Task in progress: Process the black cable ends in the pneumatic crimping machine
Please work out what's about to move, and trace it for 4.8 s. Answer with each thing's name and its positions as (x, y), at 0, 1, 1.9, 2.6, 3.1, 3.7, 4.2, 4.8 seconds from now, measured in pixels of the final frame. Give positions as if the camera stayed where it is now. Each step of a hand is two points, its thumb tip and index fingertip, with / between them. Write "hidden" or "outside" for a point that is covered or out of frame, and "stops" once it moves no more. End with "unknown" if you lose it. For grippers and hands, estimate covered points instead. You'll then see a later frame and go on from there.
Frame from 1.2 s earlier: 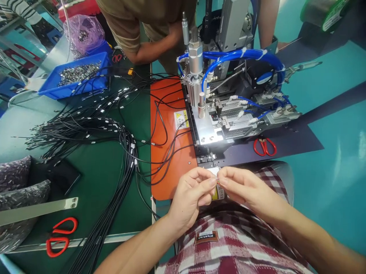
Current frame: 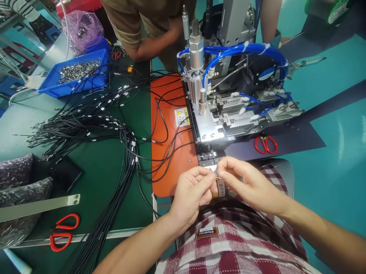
right hand: (217, 170)/(222, 179) (217, 179)/(219, 191) (222, 177)/(217, 178) (224, 174)/(223, 179) (210, 186)/(213, 195) (216, 176)/(219, 183) (216, 175)/(217, 182) (223, 180)/(224, 188)

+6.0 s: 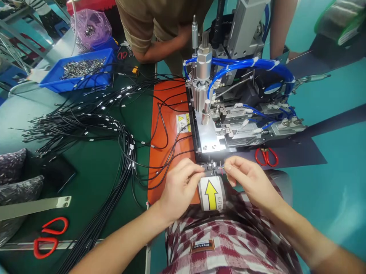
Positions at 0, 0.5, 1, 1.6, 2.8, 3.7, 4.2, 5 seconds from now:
left hand: (202, 173)/(206, 175) (204, 174)/(210, 165) stops
right hand: (223, 165)/(226, 173) (218, 162)/(221, 169) stops

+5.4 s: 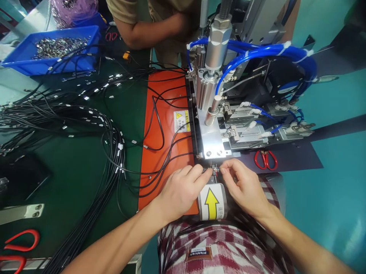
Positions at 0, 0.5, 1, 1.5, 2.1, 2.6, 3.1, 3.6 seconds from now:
left hand: (203, 181)/(211, 170) (203, 180)/(210, 170) (202, 179)/(210, 170) (201, 179)/(210, 170) (201, 177)/(209, 169) (202, 184)/(214, 174) (203, 183)/(213, 171) (191, 199)/(195, 176)

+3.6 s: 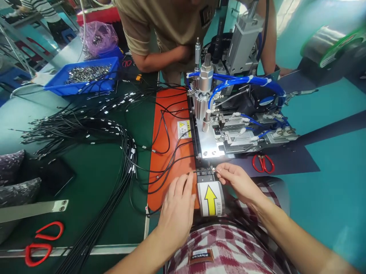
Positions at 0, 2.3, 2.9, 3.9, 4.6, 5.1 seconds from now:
black cable with stripped end: (156, 190) (176, 161) (176, 161) hidden hidden hidden
black cable with stripped end: hidden (82, 235) (172, 205) (168, 218) (138, 218) (141, 210)
left hand: (193, 194)/(196, 174) (97, 222)/(120, 210) (162, 176)/(154, 167) (162, 150)/(165, 146) (218, 203)/(218, 211) (223, 195)/(226, 182)
right hand: (215, 168)/(218, 174) (205, 237)/(195, 227) (194, 237)/(190, 246) unknown

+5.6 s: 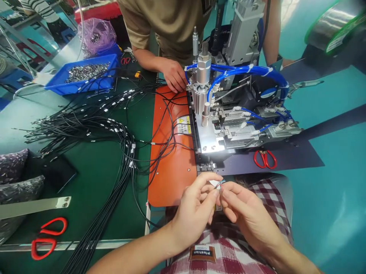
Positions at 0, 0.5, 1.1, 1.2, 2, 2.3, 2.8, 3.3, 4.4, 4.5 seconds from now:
left hand: (219, 189)/(221, 182) (220, 189)/(219, 184) (223, 191)/(219, 185) (223, 191)/(218, 185) (220, 188)/(215, 196) (221, 188)/(218, 193) (211, 177)/(210, 181) (211, 177)/(208, 180) (212, 179)/(208, 182) (214, 180)/(209, 183)
right hand: (222, 188)/(221, 198) (224, 184)/(223, 198) (227, 184)/(223, 189) (224, 185)/(222, 191) (222, 199)/(223, 205) (222, 196)/(223, 202) (215, 184)/(214, 187) (211, 177)/(213, 183) (215, 179)/(218, 188) (217, 178)/(218, 184)

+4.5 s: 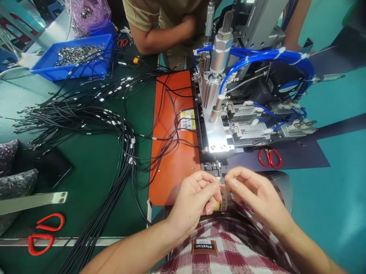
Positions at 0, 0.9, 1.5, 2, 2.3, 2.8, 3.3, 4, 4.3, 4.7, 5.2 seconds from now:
black cable with stripped end: (138, 204) (137, 208) (137, 207) (136, 209) (135, 212) (135, 212) (136, 198) stops
left hand: (222, 182)/(217, 185) (231, 190)/(223, 194) (223, 183)/(218, 188) (226, 184)/(223, 188) (236, 189)/(225, 188) (228, 184)/(223, 183) (214, 174)/(218, 167) (214, 172)/(216, 166) stops
right hand: (226, 180)/(225, 186) (227, 186)/(232, 196) (225, 186)/(224, 190) (224, 182)/(230, 192) (227, 185)/(232, 194) (227, 179)/(232, 188) (223, 163)/(230, 171) (222, 161)/(228, 170) (223, 161)/(227, 169) stops

